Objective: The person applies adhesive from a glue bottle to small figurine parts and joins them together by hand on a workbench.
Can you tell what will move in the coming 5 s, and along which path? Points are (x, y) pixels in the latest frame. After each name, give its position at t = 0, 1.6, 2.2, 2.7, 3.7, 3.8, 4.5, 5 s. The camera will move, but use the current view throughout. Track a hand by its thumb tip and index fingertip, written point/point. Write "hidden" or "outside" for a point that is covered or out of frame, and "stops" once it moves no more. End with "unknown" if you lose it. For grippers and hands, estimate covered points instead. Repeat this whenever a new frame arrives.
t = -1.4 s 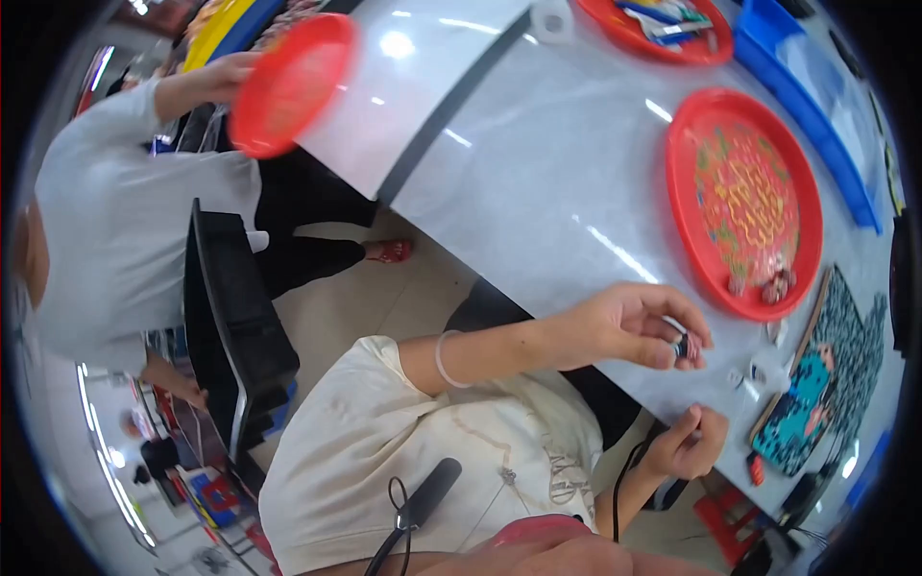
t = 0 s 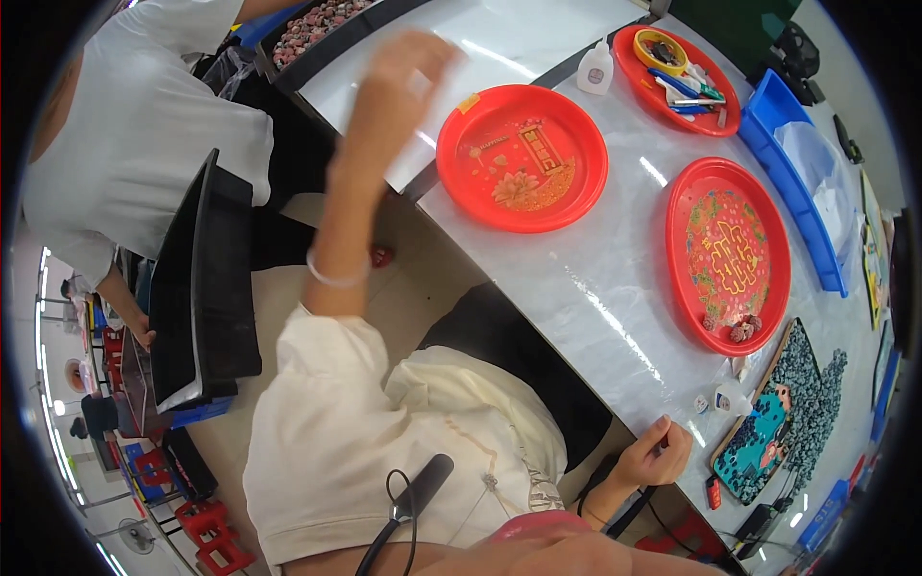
left hand: (444, 63)/(448, 54) (743, 355)/(759, 326) (705, 366)/(720, 330) (680, 352)/(700, 312) (665, 330)/(687, 296) (666, 327)/(685, 293) (679, 269)/(668, 254) (367, 13)/(363, 38)
right hand: (672, 416)/(668, 425) (660, 438)/(660, 448) (661, 431)/(658, 440) (663, 428)/(660, 437) (665, 422)/(663, 431) (666, 422)/(663, 431) (673, 419)/(669, 430) (691, 421)/(687, 429)

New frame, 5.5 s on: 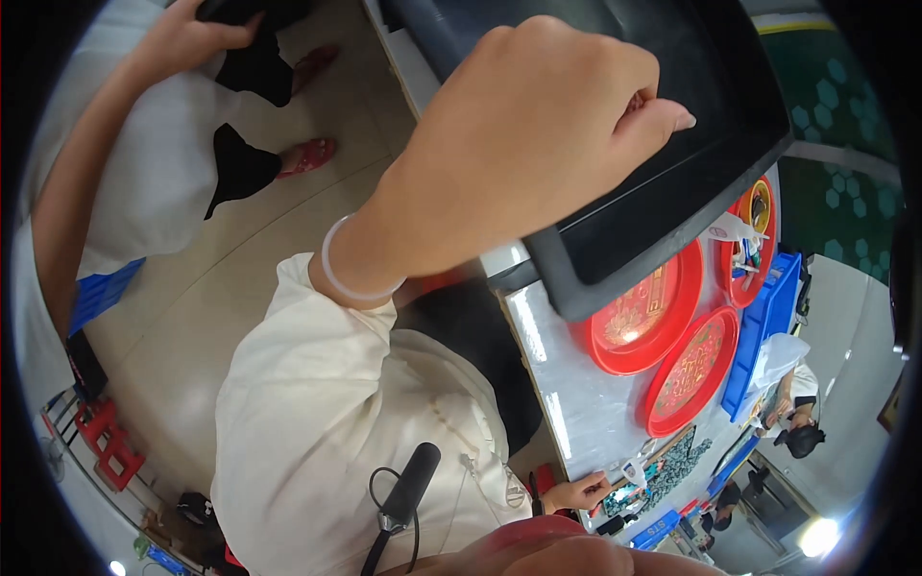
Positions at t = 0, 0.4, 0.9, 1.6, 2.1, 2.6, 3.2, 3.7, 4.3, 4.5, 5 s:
large black plastic bin: (663, 158) (663, 158) (663, 158) (663, 158) (663, 158) (663, 158) (663, 158) (663, 158) (669, 105) (658, 97) (642, 82)
handful of pink figurine heads: (635, 104) (599, 123) (604, 98) hidden hidden hidden hidden (665, 420) stops
left hand: (661, 130)/(620, 114) (641, 134)/(616, 124) (652, 141)/(640, 122) (636, 75)/(597, 89) (746, 119)/(673, 181) (677, 394)/(681, 378) (661, 393)/(672, 385) (721, 392)/(738, 378) (620, 215)/(601, 174) (624, 218)/(605, 169) (711, 393)/(725, 384)

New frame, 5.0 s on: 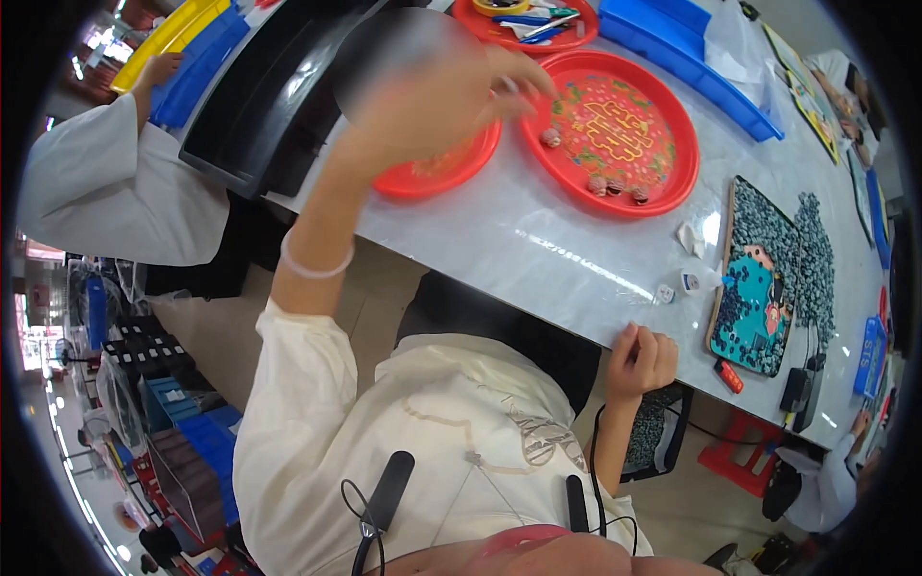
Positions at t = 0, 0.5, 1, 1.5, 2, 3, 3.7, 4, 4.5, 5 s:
glue bottle with blue needle tip: (697, 281) (697, 281) (697, 281) (675, 288) (655, 275) (641, 284) (674, 254) stops
pink-haired figurine head: (550, 138) (559, 191) (566, 265) (546, 260) (548, 263) (551, 259) (544, 255) (551, 259) (545, 258) (546, 289)
blue-grey figurine body: hidden hidden hidden hidden hidden hidden hidden hidden (751, 335) (608, 311)
left hand: (506, 100)/(518, 79) (554, 188)/(563, 176) (565, 280)/(575, 268) (544, 267)/(559, 250) (546, 268)/(555, 249) (552, 263)/(556, 246) (542, 261)/(546, 242) (548, 265)/(552, 246) (542, 262)/(549, 241) (542, 298)/(556, 275)
right hand: (639, 322)/(641, 329) (680, 341)/(686, 341) (691, 292)/(710, 274) (676, 297)/(695, 267) (670, 288)/(673, 258) (606, 328)/(661, 286) (679, 282)/(702, 263) (757, 349)/(766, 340) (754, 342)/(761, 331) (615, 318)/(621, 300)

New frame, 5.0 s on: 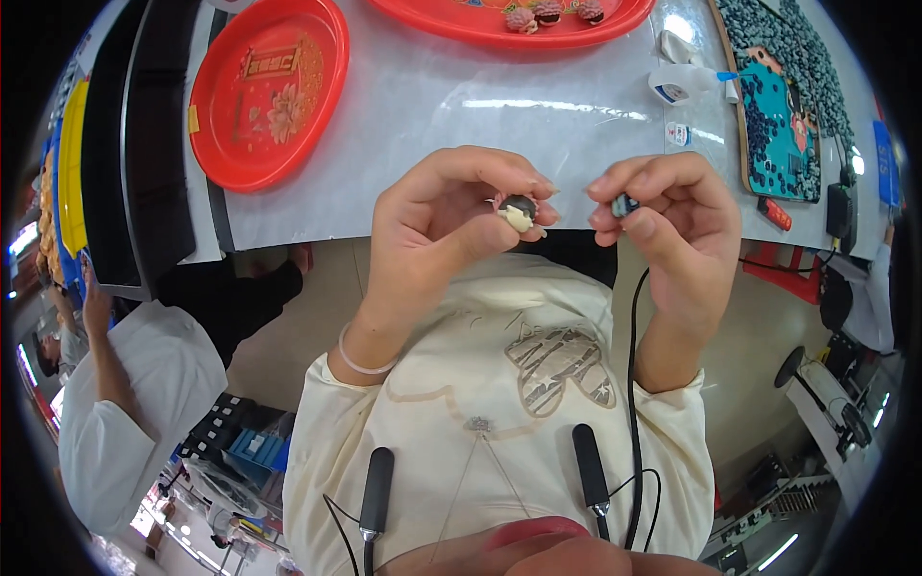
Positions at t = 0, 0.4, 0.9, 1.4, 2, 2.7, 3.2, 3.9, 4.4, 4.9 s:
glue bottle with blue needle tip: (680, 84) (680, 84) (680, 84) (680, 84) (680, 84) (680, 84) (680, 84) (680, 84) (715, 119) (710, 182)
pink-haired figurine head: (516, 212) (535, 240) (539, 259) (547, 263) (519, 225) (275, 94) stops
pink-haired figurine head: (520, 19) (520, 19) (520, 19) (520, 19) (520, 19) (520, 19) (533, 85) (548, 228) (528, 242) (506, 229)
blue-grey figurine body: (624, 206) (597, 236) (568, 260) (567, 264) (520, 247) (348, 141) (277, 104) stops
left hand: (513, 231)/(522, 181) (526, 261)/(535, 206) (525, 279)/(530, 222) (542, 287)/(541, 238) (529, 279)/(534, 189) (278, 95)/(288, 60) (514, 15)/(535, 9) (556, 255)/(568, 219) (534, 262)/(550, 228) (511, 248)/(524, 206)
right hand: (637, 214)/(638, 182) (603, 256)/(598, 217) (577, 269)/(601, 245) (576, 264)/(593, 257) (559, 272)/(566, 234) (695, 174)/(696, 155) (700, 176)/(700, 160) (685, 108)/(703, 87) (728, 132)/(731, 97) (741, 199)/(716, 136)

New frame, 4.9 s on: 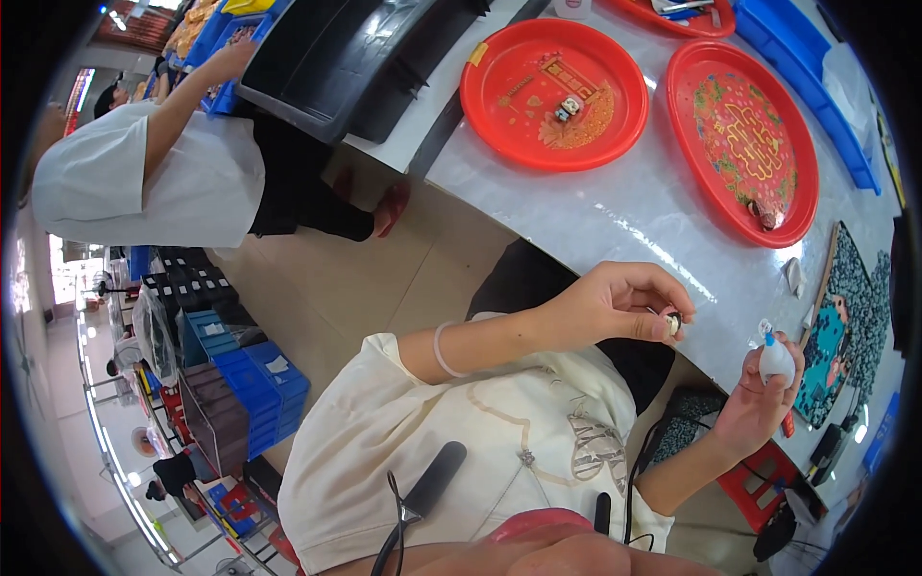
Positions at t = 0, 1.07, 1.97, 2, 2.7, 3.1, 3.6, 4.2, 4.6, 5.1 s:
glue bottle with blue needle tip: (777, 363) (748, 388) (799, 352) (799, 349) (793, 322) stops
pink-haired figurine head: (671, 321) (667, 336) (660, 327) (657, 326) (632, 290) (638, 298) (684, 353) (683, 360) (679, 362) (677, 355)
blue-grey figurine body: hidden hidden hidden hidden hidden (839, 397) (748, 384) (690, 371) (686, 369) (687, 364)
left hand: (669, 334)/(686, 315) (665, 348)/(677, 320) (670, 337)/(676, 309) (669, 336)/(674, 309) (657, 309)/(658, 280) (662, 315)/(663, 289) (683, 363)/(699, 335) (681, 375)/(689, 340) (669, 378)/(688, 342) (673, 368)/(690, 335)
right hand: (787, 382)/(789, 340) (741, 407)/(761, 368) (787, 354)/(815, 354) (788, 350)/(815, 349) (821, 405)/(830, 400) (827, 401)/(834, 394) (747, 394)/(757, 376) (697, 371)/(718, 367) (694, 369)/(712, 369) (692, 365)/(712, 361)

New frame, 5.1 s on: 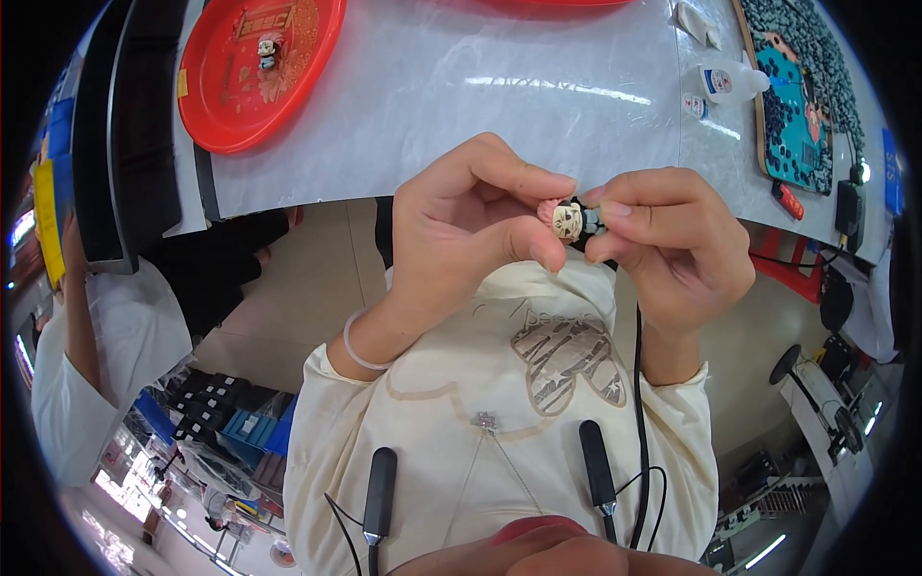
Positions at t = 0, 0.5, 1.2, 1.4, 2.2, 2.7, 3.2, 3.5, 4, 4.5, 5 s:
glue bottle with blue needle tip: (729, 82) (729, 82) (729, 82) (729, 82) (729, 82) (729, 82) (723, 75) (784, 132) (746, 189) (728, 255) (780, 141)
pink-haired figurine head: (565, 220) (567, 237) (631, 181) (577, 189) (231, 4) stops
pink-haired figurine head: outside outside outside outside outside outside (503, 75) (524, 163) (571, 182) (578, 196) (577, 184)
blue-grey figurine body: (592, 220) (569, 265) (635, 216) (594, 217) (224, 17) stops
left hand: (561, 247)/(558, 187) (547, 231)/(536, 170) (542, 192)/(576, 187) (558, 204)/(574, 176) outside outside (503, 74)/(505, 56) (515, 181)/(531, 141) (563, 198)/(578, 156) (575, 222)/(579, 167) (565, 208)/(577, 158)
right hand: (592, 224)/(616, 206) (555, 308)/(565, 197) (617, 253)/(646, 144) (581, 266)/(597, 165) (674, 180)/(683, 152) (773, 177)/(779, 158) (716, 95)/(738, 75) (792, 140)/(781, 97) (778, 236)/(756, 150) (691, 326)/(749, 215) (773, 150)/(800, 130)

